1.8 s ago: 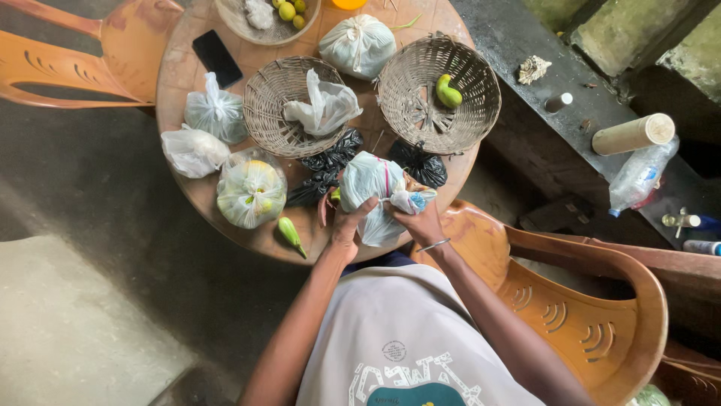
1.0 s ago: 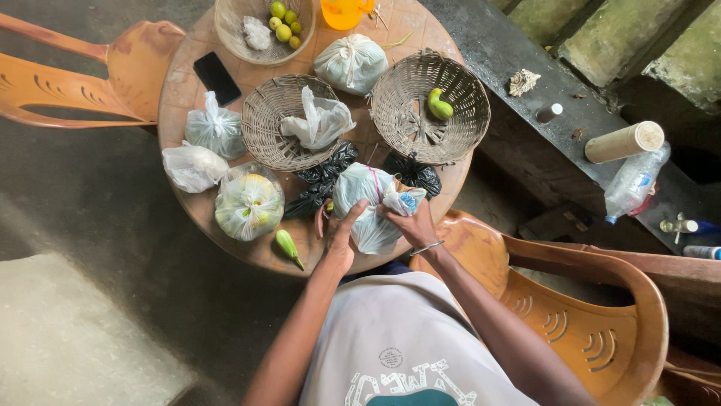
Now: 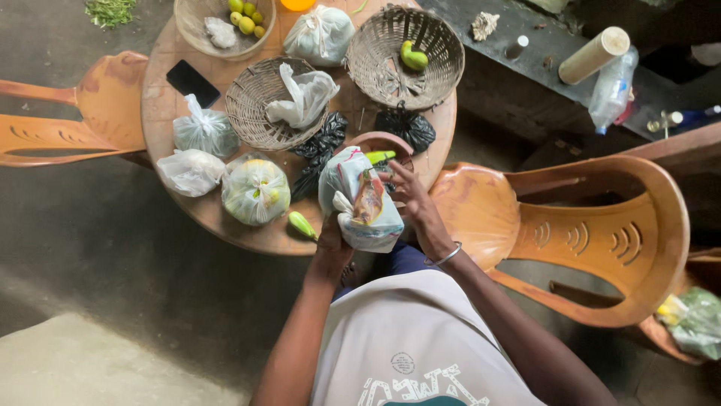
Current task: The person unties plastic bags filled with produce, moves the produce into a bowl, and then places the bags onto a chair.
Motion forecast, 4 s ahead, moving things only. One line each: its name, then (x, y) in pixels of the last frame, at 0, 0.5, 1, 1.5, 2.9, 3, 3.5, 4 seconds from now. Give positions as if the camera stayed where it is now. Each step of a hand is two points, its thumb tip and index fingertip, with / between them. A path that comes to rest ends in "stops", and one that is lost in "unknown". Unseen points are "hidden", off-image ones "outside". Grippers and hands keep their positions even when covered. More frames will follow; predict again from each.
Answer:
pale blue plastic bag of produce with a pink stripe: (360, 201) (367, 267) (374, 288) (405, 279) outside outside outside outside
left hand: (341, 200)/(358, 191) (351, 258)/(366, 252) (366, 286)/(375, 263) (398, 274)/(400, 251) outside outside outside outside
right hand: (412, 205)/(393, 162) (399, 262)/(395, 254) (404, 274)/(404, 266) (461, 311)/(442, 255) outside outside outside outside

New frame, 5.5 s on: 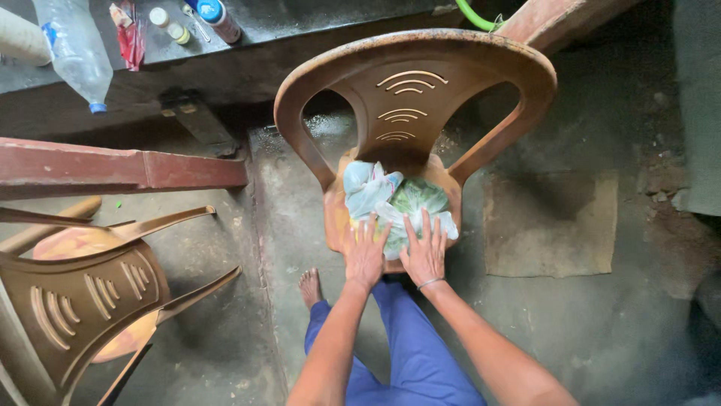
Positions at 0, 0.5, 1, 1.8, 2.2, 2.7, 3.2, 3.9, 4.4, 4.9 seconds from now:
left hand: (378, 252)/(389, 222) (387, 269)/(387, 249) (295, 370)/(284, 344) outside outside outside outside outside outside outside
right hand: (405, 250)/(407, 216) (413, 252)/(421, 218) (382, 320)/(395, 288) outside outside outside outside outside outside outside

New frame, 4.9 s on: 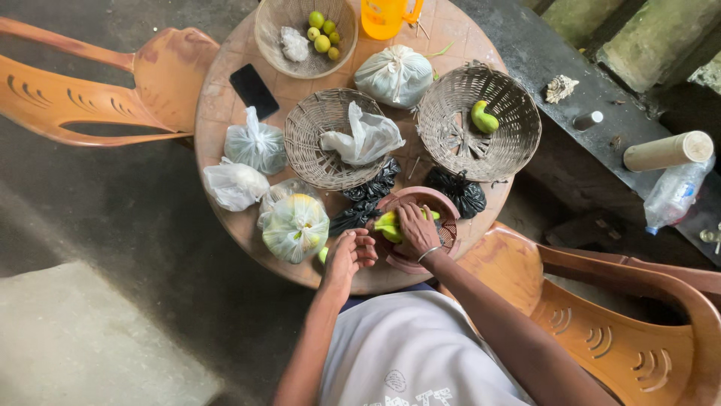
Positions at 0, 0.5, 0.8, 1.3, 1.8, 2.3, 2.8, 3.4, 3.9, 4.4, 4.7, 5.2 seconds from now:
pair of green bananas: (394, 222) (466, 215) (477, 225) (522, 233) (511, 236) (444, 253) (424, 254) (430, 230) (426, 242) (424, 235) (395, 241) (375, 242)
small black plastic bag: (420, 226) (430, 223) (440, 231) (394, 238) (409, 154) stops
left hand: (352, 235)/(365, 234) (353, 239)/(366, 239) (439, 251)/(423, 217) (391, 239)/(383, 235) (413, 184)/(396, 164) (445, 254)/(439, 231) (427, 269)/(434, 262) (412, 253)/(400, 231) (324, 239)/(296, 211) (386, 248)/(370, 219) (400, 239)/(397, 222) (366, 236)/(390, 229)
right hand: (392, 247)/(399, 208) (444, 219)/(479, 194) (457, 227)/(489, 205) (537, 226)/(559, 224) (522, 231)/(543, 224) (468, 225)/(442, 222) (437, 214)/(436, 229) (428, 225)/(426, 227) (411, 235)/(423, 251) (420, 229)/(417, 228) (418, 229)/(407, 222) (446, 229)/(440, 234)

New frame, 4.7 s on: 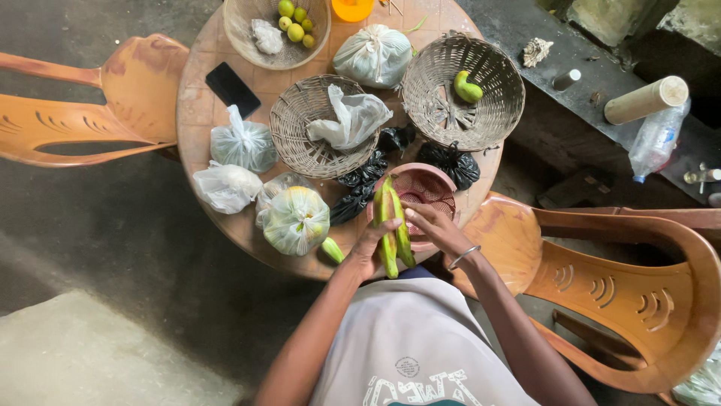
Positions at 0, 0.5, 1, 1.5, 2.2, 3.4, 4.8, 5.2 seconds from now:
pair of green bananas: (391, 226) (371, 230) (361, 229) (345, 241) (346, 229) (507, 237) (440, 222) (446, 199)
thin white plastic bag: (349, 121) (349, 121) (349, 121) (336, 124) (402, 176) (407, 193) (448, 190) (448, 167)
left hand: (395, 224)/(390, 207) (361, 226)/(384, 215) (349, 228)/(371, 210) (337, 241)/(358, 221) (339, 230)/(360, 209) (427, 208)/(425, 205) (457, 249)/(468, 245) (415, 211)/(403, 204)
right hand: (412, 210)/(399, 206) (438, 208)/(433, 213) (433, 173)/(427, 177) (365, 122)/(382, 105) (439, 214)/(439, 209) (531, 236)/(489, 215) (458, 216)/(445, 201) (465, 194)/(445, 185)

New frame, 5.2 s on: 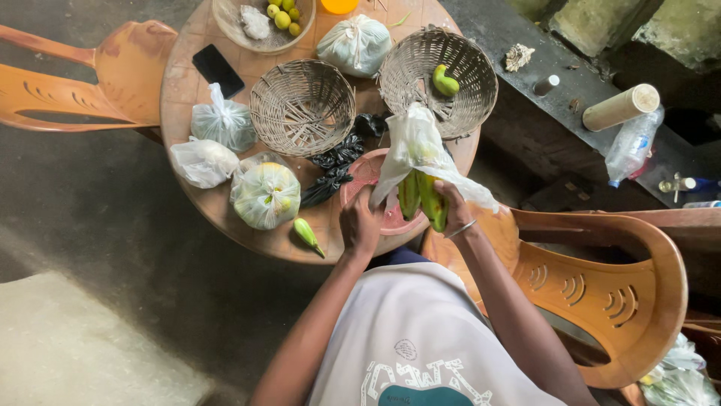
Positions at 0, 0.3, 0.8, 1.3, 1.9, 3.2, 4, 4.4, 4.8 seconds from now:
pair of green bananas: (422, 189) (434, 175) (406, 186) (382, 207) (380, 200) hidden hidden hidden hidden
thin white plastic bag: (419, 152) (430, 150) (409, 182) (388, 210) (383, 213) (375, 207) (390, 201) (400, 205) (395, 205)
left hand: (389, 197)/(377, 189) (400, 215)/(394, 213) (407, 207)/(404, 205) (353, 202)/(351, 209) (347, 196)/(345, 199) (387, 205)/(384, 204) (409, 232)/(409, 217) (366, 192)/(387, 195) (383, 198)/(398, 195)
right hand: (439, 185)/(422, 176) (447, 157)/(431, 155) (394, 177)/(393, 177) (390, 211)/(394, 201) (419, 202)/(428, 207) (420, 187)/(414, 201) (402, 183)/(396, 199) (395, 181)/(393, 193) (393, 194)/(400, 210)

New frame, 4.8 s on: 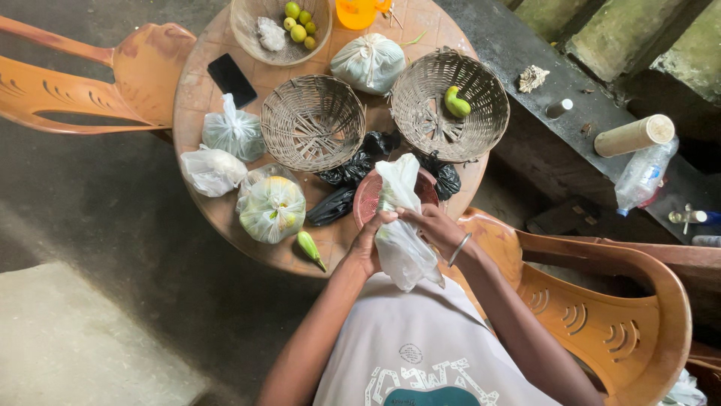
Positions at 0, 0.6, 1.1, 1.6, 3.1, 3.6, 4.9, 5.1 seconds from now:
thin white plastic bag: (402, 222) (392, 221) (387, 221) (394, 219) (393, 214) (388, 212) (389, 202) (392, 203)
left hand: (390, 216)/(405, 212) (389, 218)/(374, 187) (388, 216)/(364, 187) (390, 216)/(401, 213) (388, 212)/(401, 211) (376, 210)/(402, 210) (396, 215)/(396, 205) (395, 214)/(401, 210)
right hand: (400, 211)/(406, 227) (398, 220)/(390, 221) (393, 219)/(394, 214) (402, 233)/(395, 230) (401, 223)/(401, 210) (407, 240)/(404, 229) (406, 225)/(405, 238) (409, 228)/(407, 241)

